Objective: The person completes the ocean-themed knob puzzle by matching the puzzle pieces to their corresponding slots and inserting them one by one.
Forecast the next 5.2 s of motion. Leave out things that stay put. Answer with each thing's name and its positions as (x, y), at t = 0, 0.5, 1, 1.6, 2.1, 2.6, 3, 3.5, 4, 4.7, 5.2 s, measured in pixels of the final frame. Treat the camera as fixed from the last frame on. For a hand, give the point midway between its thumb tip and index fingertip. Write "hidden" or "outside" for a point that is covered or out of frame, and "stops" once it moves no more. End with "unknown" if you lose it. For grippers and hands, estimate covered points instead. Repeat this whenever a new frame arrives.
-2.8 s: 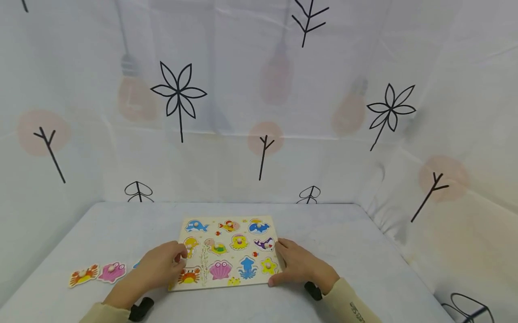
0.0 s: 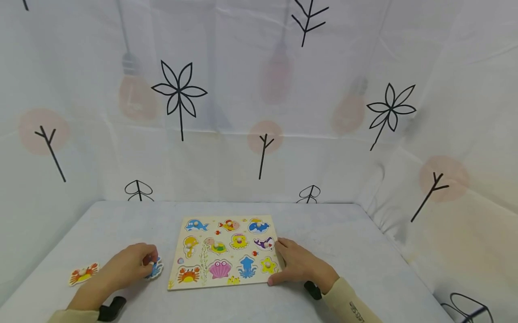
blue squid puzzle piece: (154, 268) (173, 265) (200, 265) (237, 268) (249, 268) stops
left hand: (159, 268) (178, 264) (208, 262) (243, 265) (254, 266) (256, 268) (256, 268) (252, 264) (219, 260) (179, 264) (151, 264)

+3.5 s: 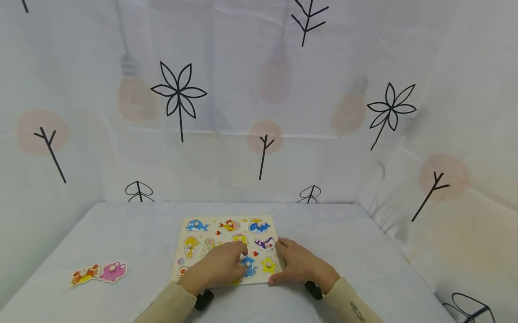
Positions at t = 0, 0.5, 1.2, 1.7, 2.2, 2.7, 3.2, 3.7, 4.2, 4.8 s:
pink shell puzzle piece: (113, 272) (113, 272) (113, 272) (115, 271) (116, 270) (117, 269) (118, 271) (123, 269) (145, 270) (175, 265)
left hand: (253, 264) (219, 261) (180, 265) (152, 265) (133, 263) (127, 268) (121, 272) (128, 269) (149, 270) (181, 265)

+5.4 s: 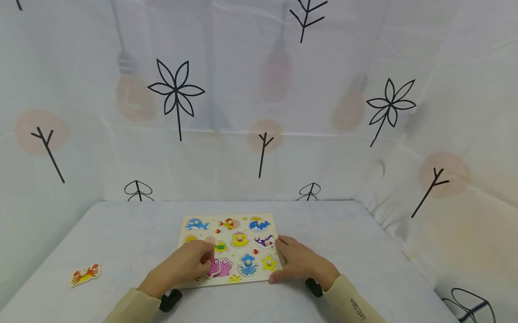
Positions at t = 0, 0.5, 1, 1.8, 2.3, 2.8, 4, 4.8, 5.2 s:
pink shell puzzle piece: (213, 266) (221, 268) stops
left hand: (217, 266) (224, 268) (224, 269) (228, 268) (228, 268) (228, 267) (182, 262) (130, 263) (117, 263)

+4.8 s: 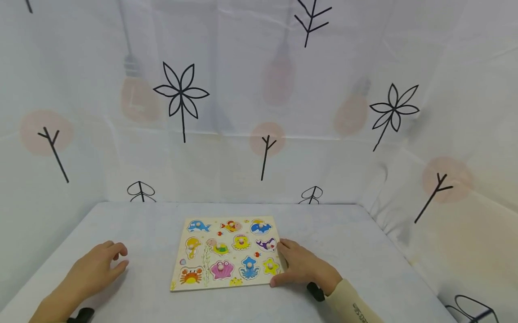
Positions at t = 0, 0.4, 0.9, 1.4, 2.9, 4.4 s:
left hand: (132, 264) (119, 263) (107, 265) (108, 269) unknown

